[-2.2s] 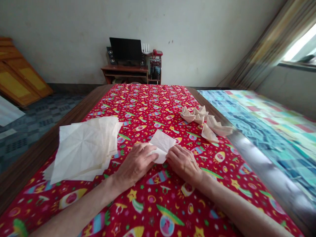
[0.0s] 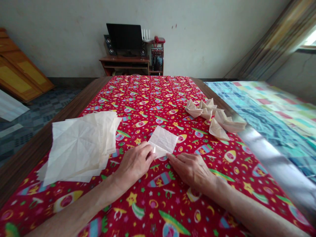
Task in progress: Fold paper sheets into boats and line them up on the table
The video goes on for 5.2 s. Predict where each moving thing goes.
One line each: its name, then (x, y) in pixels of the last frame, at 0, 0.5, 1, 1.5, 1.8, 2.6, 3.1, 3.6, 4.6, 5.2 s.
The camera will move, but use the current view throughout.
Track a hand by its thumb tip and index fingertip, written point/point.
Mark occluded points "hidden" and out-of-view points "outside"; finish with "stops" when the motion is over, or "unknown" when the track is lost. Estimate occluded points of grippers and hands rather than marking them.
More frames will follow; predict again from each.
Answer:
white folded paper sheet: (161, 142) (161, 142) (162, 142) (162, 142) (162, 142) (160, 143) (160, 145) (165, 148) (167, 152) (167, 150)
left hand: (154, 153)/(150, 158) (154, 153)/(150, 158) (154, 153)/(149, 158) (154, 153)/(149, 158) (155, 154)/(161, 145) (157, 173)/(163, 156) (143, 172)/(151, 161) (152, 157)/(153, 156) (149, 164)/(164, 155) (149, 164)/(163, 155)
right hand: (174, 164)/(168, 157) (175, 164)/(169, 157) (174, 162)/(171, 159) (174, 162)/(172, 158) (174, 162)/(171, 158) (174, 161)/(171, 157) (175, 156)/(171, 153) (175, 140)/(171, 132) (184, 171)/(173, 163) (176, 163)/(175, 165)

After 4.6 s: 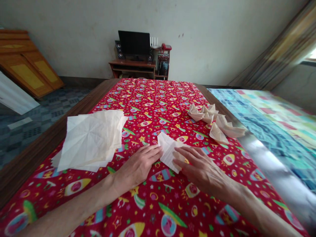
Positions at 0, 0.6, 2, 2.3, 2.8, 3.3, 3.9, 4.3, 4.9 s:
left hand: (151, 160)/(166, 153) (151, 160)/(165, 154) (153, 165)/(168, 155) (153, 165)/(168, 157) (153, 165)/(169, 157) (151, 165)/(168, 157) (151, 167)/(168, 159) (166, 156)/(168, 153) (166, 155)/(171, 137)
right hand: (184, 169)/(174, 161) (177, 161)/(175, 163) (172, 150)/(177, 153) (172, 151)/(178, 152) (174, 163)/(165, 159) (189, 170)/(177, 162) (186, 167)/(176, 159) (181, 158)/(184, 157) (181, 154)/(185, 151)

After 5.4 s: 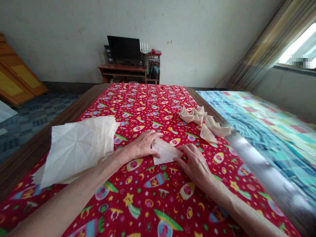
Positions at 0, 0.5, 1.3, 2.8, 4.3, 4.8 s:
left hand: (159, 156)/(162, 137) (159, 156)/(158, 142) (154, 148)/(152, 148) (161, 172)/(166, 154) (153, 152)/(149, 141) (152, 152)/(153, 143)
right hand: (177, 158)/(178, 152) (176, 157)/(177, 157) (168, 149)/(169, 148) (170, 171)/(162, 156) (172, 152)/(173, 137) (172, 151)/(173, 134)

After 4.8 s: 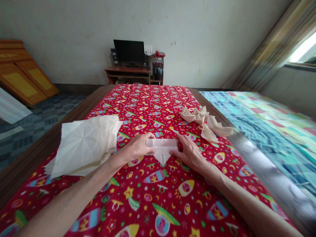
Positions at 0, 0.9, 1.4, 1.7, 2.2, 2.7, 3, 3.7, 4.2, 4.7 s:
left hand: (153, 150)/(154, 141) (147, 155)/(152, 154) (149, 147)/(148, 152) (149, 147)/(145, 150) (151, 150)/(159, 145) (161, 165)/(169, 152) (162, 166)/(169, 152) (155, 166)/(162, 153) (147, 151)/(153, 147) (148, 151)/(154, 145)
right hand: (172, 150)/(174, 133) (177, 153)/(172, 153) (176, 149)/(178, 154) (176, 149)/(180, 154) (176, 149)/(180, 153) (178, 150)/(181, 153) (180, 150)/(180, 150) (170, 166)/(165, 151) (168, 155)/(168, 153) (165, 153)/(165, 149)

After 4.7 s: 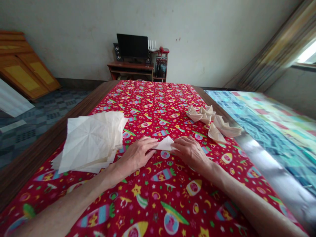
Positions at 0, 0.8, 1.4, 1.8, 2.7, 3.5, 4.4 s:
white folded paper sheet: (166, 144) (166, 144) (166, 139) (160, 141) (168, 146) (164, 151) (164, 152)
left hand: (155, 150)/(160, 143) (161, 148)/(161, 146) (163, 140)/(156, 120) (163, 145)/(166, 133) (163, 146)/(168, 132) (158, 146)/(163, 144) (156, 150)/(164, 144)
right hand: (171, 151)/(172, 148) (169, 149)/(172, 150) (175, 143)/(176, 146) (170, 147)/(170, 147) (174, 144)/(172, 143) (172, 149)/(167, 147) (171, 153)/(166, 149)

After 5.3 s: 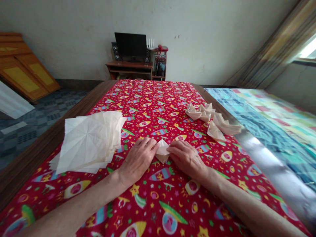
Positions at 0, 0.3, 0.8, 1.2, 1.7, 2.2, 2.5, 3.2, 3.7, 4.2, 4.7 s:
left hand: (154, 152)/(159, 147) (151, 152)/(158, 147) (149, 154)/(152, 154) (144, 156)/(151, 156) (154, 154)/(157, 154) (155, 147)/(153, 150) (154, 146)/(152, 150) (154, 146)/(150, 148) (160, 147)/(153, 147) (157, 147)/(152, 146) (152, 147)/(147, 145)
right hand: (171, 152)/(168, 153) (170, 155)/(165, 154) (170, 156)/(163, 155) (170, 156)/(164, 155) (169, 155)/(165, 156) (170, 149)/(170, 153) (168, 147)/(172, 152) (170, 148)/(172, 149) (164, 149)/(170, 149) (165, 150)/(173, 149) (171, 150)/(177, 150)

